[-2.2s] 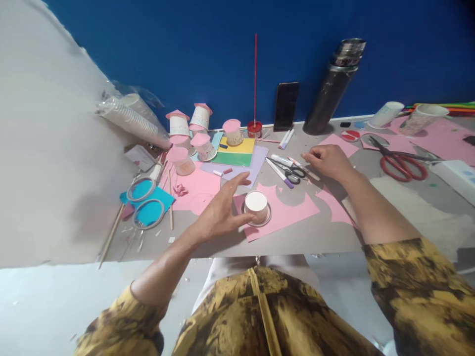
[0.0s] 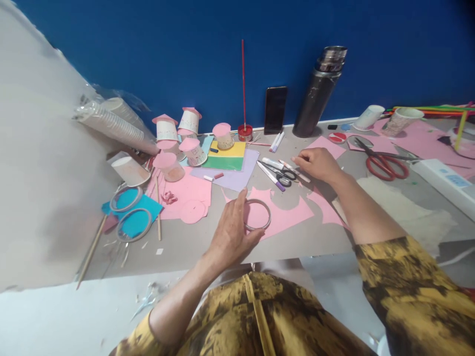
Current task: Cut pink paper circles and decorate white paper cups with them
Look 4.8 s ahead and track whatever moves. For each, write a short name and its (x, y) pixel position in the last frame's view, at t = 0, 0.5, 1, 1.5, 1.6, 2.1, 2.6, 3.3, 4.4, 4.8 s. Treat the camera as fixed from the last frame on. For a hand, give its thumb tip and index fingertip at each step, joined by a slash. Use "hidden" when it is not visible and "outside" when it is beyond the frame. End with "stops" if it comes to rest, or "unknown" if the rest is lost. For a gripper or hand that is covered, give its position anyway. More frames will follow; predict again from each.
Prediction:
white marker with pink tip: (297, 173) (297, 173) (297, 172) (298, 164) (299, 156) (303, 146) (295, 157) stops
white marker with purple cap: (272, 176) (272, 176) (272, 176) (272, 176) (272, 176) (272, 176) (272, 176) (272, 178) (264, 175) (256, 178)
left hand: (258, 229)/(247, 188) (257, 237)/(264, 225) (269, 245)/(272, 222) (270, 245)/(270, 219) (275, 246)/(272, 215) (288, 248)/(277, 210) (290, 249)/(275, 211) (290, 264)/(283, 244) (291, 255)/(279, 220) (292, 252)/(279, 218)
right hand: (294, 159)/(301, 168) (296, 157)/(303, 167) (296, 166)/(296, 167) (301, 160)/(292, 154) (301, 156)/(291, 151) (295, 146)/(296, 151) (297, 158)/(288, 154) (271, 171)/(265, 164) (257, 177)/(264, 184) (250, 180)/(253, 184)

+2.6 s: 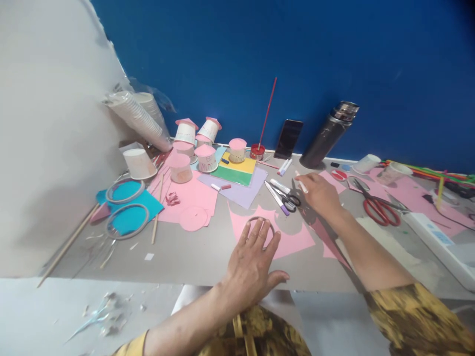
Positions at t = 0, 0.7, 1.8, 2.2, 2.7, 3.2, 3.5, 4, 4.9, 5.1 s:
white marker with purple cap: (278, 199) (278, 200) (276, 196) (267, 198) (269, 197) (262, 200) (260, 199) (277, 196) (298, 209) (299, 214)
left hand: (289, 279)/(279, 234) (292, 296)/(286, 271) (291, 285)/(282, 245) (293, 282)/(282, 242) (293, 274)/(278, 232) (293, 274)/(276, 233) (293, 274)/(276, 234) (292, 275)/(278, 231) (267, 245)/(275, 227) (266, 243)/(271, 232)
right hand: (305, 186)/(296, 180) (279, 193)/(273, 185) (270, 196)/(273, 204) (262, 198)/(263, 202) (263, 197)/(264, 202) (256, 200)/(257, 205) (253, 199)/(256, 205) (271, 196)/(274, 202) (291, 208)/(291, 217) (292, 212)/(292, 218)

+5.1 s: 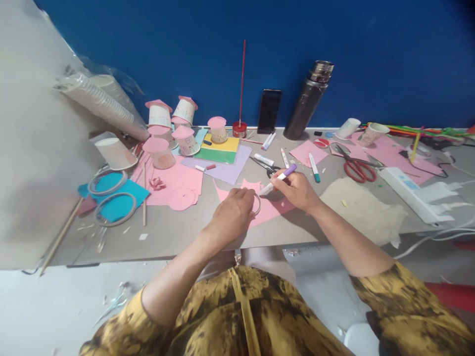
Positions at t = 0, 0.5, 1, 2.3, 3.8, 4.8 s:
white marker with purple cap: (278, 180) (290, 216) (269, 244) (296, 240) (221, 172) (287, 198)
left hand: (251, 211)/(255, 201) (247, 206)/(248, 203) (250, 206)/(254, 194) (256, 207)/(254, 199) (285, 225)/(259, 195) (236, 206)/(254, 195)
right hand: (271, 179)/(273, 185) (276, 208)/(275, 212) (261, 226)/(259, 229) (293, 217)/(292, 219) (229, 165)/(236, 172) (281, 190)/(283, 192)

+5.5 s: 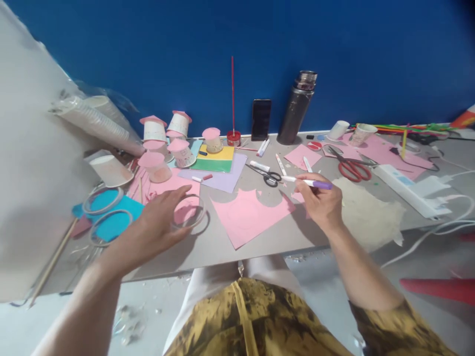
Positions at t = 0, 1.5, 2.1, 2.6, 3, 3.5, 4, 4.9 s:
gray ring: (190, 215) (172, 209) stops
pink paper sheet with scalloped edge: (249, 217) (244, 227) (237, 208) (235, 183) (228, 182) (222, 177) (218, 168) (221, 170)
white marker with purple cap: (307, 182) (232, 160) (232, 160) hidden hidden hidden hidden hidden
black-handled scissors: (268, 177) (268, 177) (268, 177) (268, 177) (265, 177) (271, 174) (253, 179) (249, 180)
left hand: (191, 221)/(194, 188) (209, 240)/(220, 244) (190, 204)/(199, 192) (225, 174)/(225, 171) (213, 174)/(215, 173) (206, 172)/(212, 169) (201, 166)/(205, 160) (208, 162)/(211, 162)
right hand: (297, 181)/(295, 180) (267, 215)/(265, 204) (255, 190)/(257, 188) (281, 168)/(278, 172) (273, 179)/(272, 180) (271, 177)/(272, 181) (247, 179)/(251, 192) (242, 185)/(251, 197)

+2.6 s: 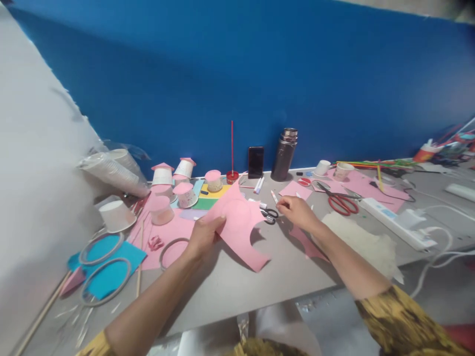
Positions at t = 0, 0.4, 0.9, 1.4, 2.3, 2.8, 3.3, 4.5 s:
pink paper sheet with scalloped edge: (237, 223) (229, 220) (222, 214) (215, 206) (218, 208) stops
black-handled scissors: (268, 215) (265, 214) (270, 213) (254, 219) stops
left hand: (229, 216)/(228, 213) (217, 216)/(218, 214) (211, 213)/(215, 211) (206, 209)/(210, 202) (214, 207)/(215, 204) (216, 207)/(218, 207) (216, 207)/(220, 206) (217, 207)/(217, 216)
right hand: (279, 207)/(277, 211) (273, 217)/(271, 217) (270, 215)/(271, 219) (249, 220)/(252, 232) (245, 226)/(254, 237) stops

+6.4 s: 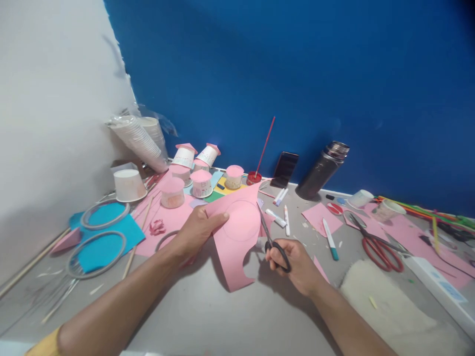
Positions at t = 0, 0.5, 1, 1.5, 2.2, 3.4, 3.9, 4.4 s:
pink paper sheet with scalloped edge: (237, 229) (237, 229) (238, 229) (239, 229) (239, 228) (233, 231) (232, 234) (228, 237)
left hand: (234, 214)/(220, 232) (234, 214)/(218, 233) (234, 214)/(219, 233) (236, 216)/(217, 232) (235, 215)/(224, 229) (231, 217)/(227, 220) stops
right hand: (265, 248)/(268, 262) (265, 248)/(268, 262) (265, 247)/(268, 262) (269, 245)/(267, 263) (267, 248)/(267, 263) (265, 252)/(269, 266) (268, 254)/(271, 268) (266, 261)/(272, 272)

